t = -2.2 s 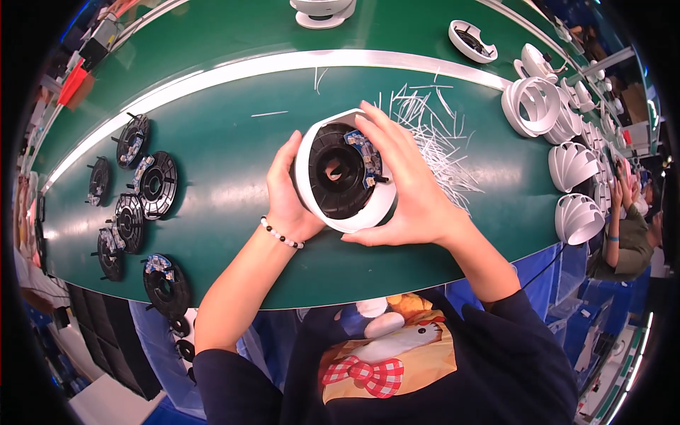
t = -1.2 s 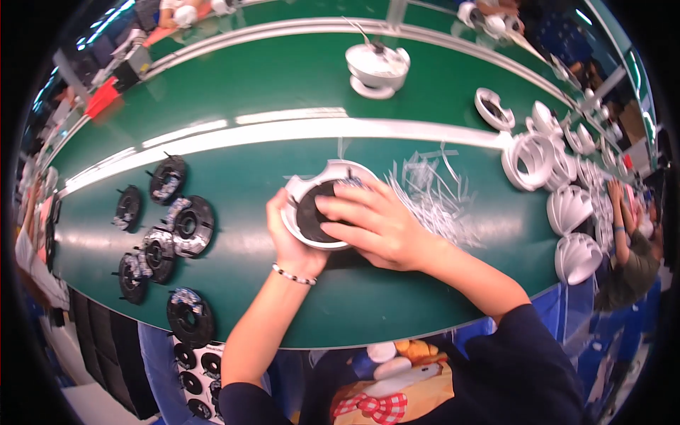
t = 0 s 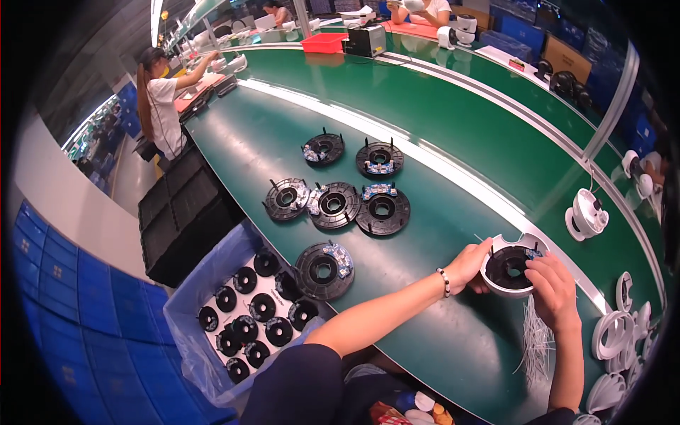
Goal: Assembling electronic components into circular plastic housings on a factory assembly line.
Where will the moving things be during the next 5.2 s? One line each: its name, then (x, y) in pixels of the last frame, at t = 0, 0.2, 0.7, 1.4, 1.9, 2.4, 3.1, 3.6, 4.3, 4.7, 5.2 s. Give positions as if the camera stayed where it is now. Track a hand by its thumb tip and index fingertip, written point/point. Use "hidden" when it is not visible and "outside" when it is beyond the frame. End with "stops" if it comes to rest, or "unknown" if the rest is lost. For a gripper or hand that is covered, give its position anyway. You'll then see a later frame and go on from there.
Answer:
white plastic ring housing: (514, 266) (515, 270) (515, 274) (532, 185) (555, 204) stops
black disc with circuit board: (513, 267) (513, 273) (515, 275) (531, 185) (555, 203) stops
black disc with circuit board: (382, 209) (382, 209) (382, 209) (382, 209) (382, 209) (514, 217) (501, 279) (498, 266) (500, 253) (501, 247) (512, 263)
white plastic ring housing: (615, 335) (615, 335) (615, 335) (615, 335) (615, 335) (615, 335) (615, 335) (620, 333) (596, 318) (494, 327) (545, 300)
left hand: (487, 234)/(496, 264) (491, 240)/(498, 271) (494, 242)/(499, 273) (484, 225)/(496, 245) (487, 238)/(493, 248) (500, 279)/(513, 267) (486, 257)/(495, 253) (482, 248)/(490, 241) (486, 258)/(486, 225) (491, 266)/(497, 233) (499, 286)/(510, 249)
right hand: (531, 284)/(530, 272) (534, 285)/(531, 276) (544, 276)/(539, 260) (544, 200)/(537, 190) (389, 202)/(411, 190) (512, 192)/(507, 179) (632, 314)/(642, 313) (636, 325)/(639, 326) (618, 296)/(618, 289) (484, 336)/(525, 288) (528, 325)/(569, 290)

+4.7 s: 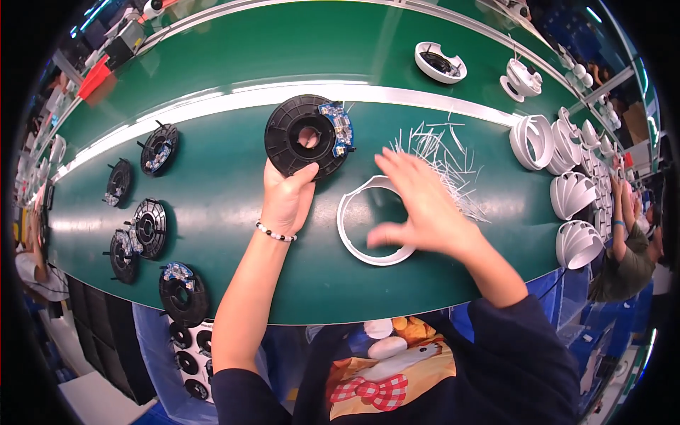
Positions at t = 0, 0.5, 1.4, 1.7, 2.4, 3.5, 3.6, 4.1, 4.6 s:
black disc with circuit board: (308, 137) (337, 147) (343, 187) (343, 188) (376, 177) (390, 145) (395, 91) (499, 92) (499, 92)
white plastic ring housing: (378, 221) (415, 157) (351, 185) (338, 186) (354, 182) (388, 142) (396, 94) (499, 93) (499, 93)
left hand: (319, 162)/(303, 124) (342, 178)/(330, 129) (294, 151)/(339, 144) (289, 154)/(330, 143) (282, 175)/(324, 146) (275, 142)/(328, 139) (279, 142)/(327, 143) (294, 138)/(328, 140) (161, 286)/(159, 259)
right hand: (376, 237)/(384, 157) (409, 202)/(446, 126) (349, 245)/(374, 129) (342, 245)/(355, 127) (325, 235)/(344, 136) (365, 190)/(358, 179) (387, 127)/(380, 123) (456, 89)/(457, 63) (551, 132)/(549, 117)

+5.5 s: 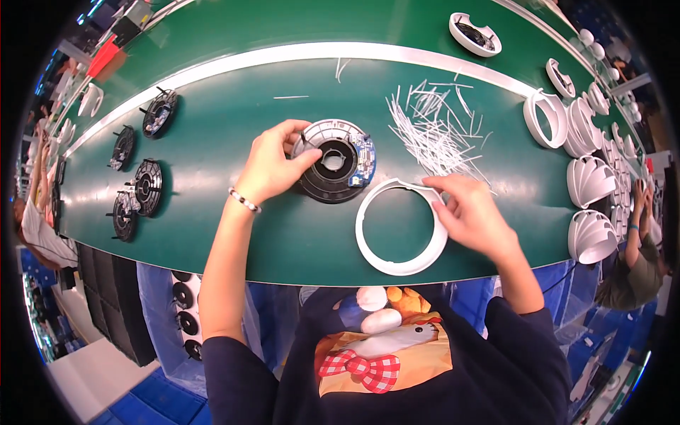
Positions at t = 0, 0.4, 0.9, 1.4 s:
black disc with circuit board: (334, 161) (338, 127) (328, 129) (345, 159)
white plastic ring housing: (402, 226) (387, 227) (407, 184) (354, 159)
left hand: (317, 153)/(311, 130) (321, 115)/(318, 100) (313, 117)/(312, 104) (292, 109)/(360, 109)
right hand: (439, 203)/(433, 184) (370, 271)/(409, 183) (389, 236)/(451, 132) (339, 213)/(401, 102)

